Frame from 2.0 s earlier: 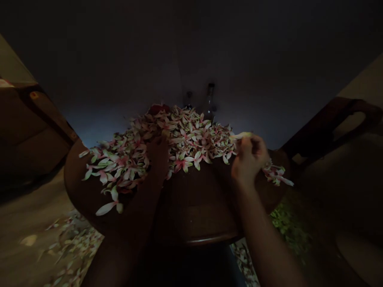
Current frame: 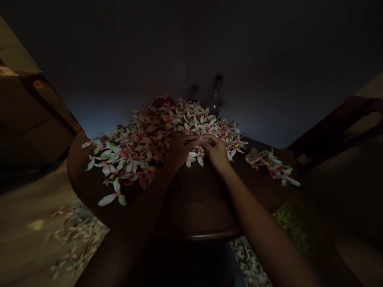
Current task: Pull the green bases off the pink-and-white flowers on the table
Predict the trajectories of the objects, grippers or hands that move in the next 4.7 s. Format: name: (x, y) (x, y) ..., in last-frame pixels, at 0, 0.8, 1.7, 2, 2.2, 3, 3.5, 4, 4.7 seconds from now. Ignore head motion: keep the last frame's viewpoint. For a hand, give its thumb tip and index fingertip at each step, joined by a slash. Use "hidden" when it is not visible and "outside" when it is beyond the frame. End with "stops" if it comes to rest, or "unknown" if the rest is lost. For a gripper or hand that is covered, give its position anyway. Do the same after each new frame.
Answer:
pink-and-white flower: (200, 140) (263, 137) hidden hidden hidden hidden hidden hidden hidden
pink-and-white flower: hidden hidden (193, 131) (197, 138) (198, 139) (198, 139) (197, 139) (201, 142) (200, 144)
left hand: (197, 141)/(201, 138) (174, 129)/(176, 131) (190, 134)/(190, 132) (195, 141)/(197, 138) (196, 142)/(198, 139) (196, 140)/(198, 139) (196, 138)/(198, 139) (181, 134)/(184, 138) (195, 135)/(197, 135)
right hand: (201, 139)/(200, 141) (268, 136)/(264, 138) (199, 130)/(198, 133) (198, 136)/(197, 143) (198, 137)/(198, 142) (198, 137)/(197, 141) (198, 137)/(197, 141) (204, 140)/(203, 143) (209, 135)/(207, 139)

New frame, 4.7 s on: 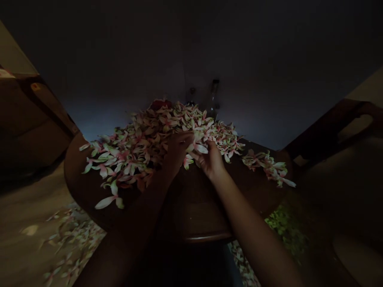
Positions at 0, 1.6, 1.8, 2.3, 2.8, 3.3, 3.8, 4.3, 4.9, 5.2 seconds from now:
small bunch of pink-and-white flowers: (268, 166) (268, 166) (268, 166) (257, 156) (267, 169) (282, 268) hidden hidden hidden hidden
left hand: (192, 138)/(194, 138) (187, 134)/(190, 133) (186, 133)/(190, 133) (188, 136)/(192, 136) (189, 136)/(192, 136) (188, 135)/(191, 135) (187, 133)/(190, 134) (189, 137)/(190, 136) (194, 152)/(196, 153) (197, 149)/(201, 146)
right hand: (206, 138)/(205, 141) (298, 244)/(309, 241) (299, 197)/(328, 183) (249, 165)/(244, 157) (272, 177)/(262, 172) (286, 261)/(280, 250) unknown

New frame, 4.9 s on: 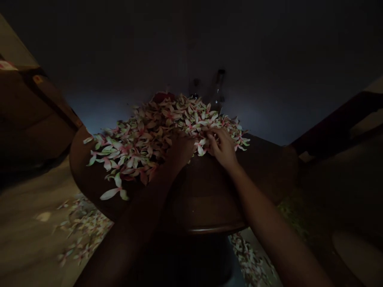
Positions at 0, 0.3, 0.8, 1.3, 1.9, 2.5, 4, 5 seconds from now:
left hand: (197, 147)/(198, 148) (200, 144)/(204, 140) (198, 145)/(199, 142) (197, 139)/(198, 139) (202, 141)/(203, 133) (197, 138)/(199, 139) (202, 138)/(203, 139) (203, 141)/(202, 140)
right hand: (209, 137)/(206, 132) (200, 147)/(200, 140) (199, 147)/(200, 145) (202, 146)/(201, 144) (206, 140)/(203, 146) (200, 145)/(197, 134) (203, 143)/(202, 139) (205, 144)/(202, 143)

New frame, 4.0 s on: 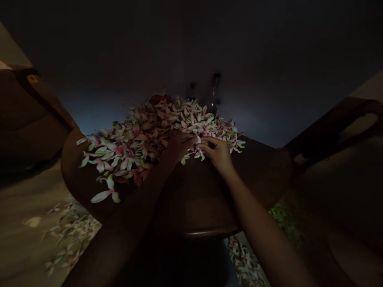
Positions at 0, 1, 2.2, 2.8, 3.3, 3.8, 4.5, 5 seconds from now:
pink-and-white flower: (198, 141) (198, 142) (220, 131) (279, 162) hidden hidden hidden hidden
left hand: (197, 139)/(199, 140) (198, 142)/(198, 141) (183, 138)/(184, 142) (173, 131)/(175, 134) (178, 131)/(178, 133) (180, 129)/(181, 132) (191, 137)/(197, 131) (195, 140)/(199, 134)
right hand: (198, 144)/(198, 140) (201, 145)/(197, 144) (224, 132)/(222, 135) (284, 169)/(287, 173) (244, 220)/(246, 208) unknown

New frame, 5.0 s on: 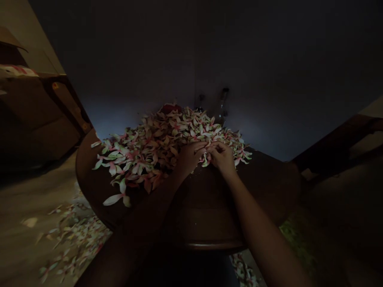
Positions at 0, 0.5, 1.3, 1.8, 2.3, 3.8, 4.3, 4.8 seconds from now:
pink-and-white flower: (207, 147) (206, 146) (230, 157) (252, 167) (252, 167) hidden hidden hidden
pink-and-white flower: hidden hidden hidden (202, 143) (205, 147) (228, 142) (240, 158) (254, 178)
left hand: (205, 150)/(209, 143) (205, 148)/(208, 143) (174, 133)/(175, 135) (197, 141)/(199, 140) (203, 151)/(208, 146) (186, 141)/(188, 145) (187, 137)/(190, 140) (204, 149)/(208, 144)

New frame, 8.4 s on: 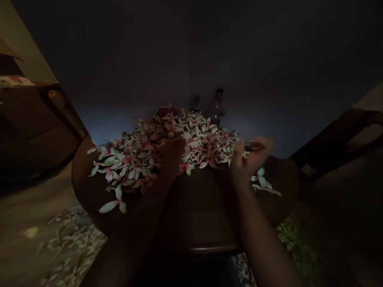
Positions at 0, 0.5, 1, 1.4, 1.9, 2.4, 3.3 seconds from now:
pink-and-white flower: hidden (202, 149) (203, 149) (202, 150) (219, 143) (230, 142) (279, 176)
left hand: (185, 140)/(186, 142) (201, 152)/(204, 148) (202, 152)/(204, 148) (201, 150)/(202, 149) (186, 140)/(186, 144) (180, 140)/(181, 144) (201, 150)/(203, 147)
right hand: (240, 142)/(246, 144) (202, 149)/(204, 151) (204, 149)/(206, 151) (202, 149)/(202, 150) (223, 141)/(223, 147) (237, 141)/(235, 145) (203, 148)/(203, 151)

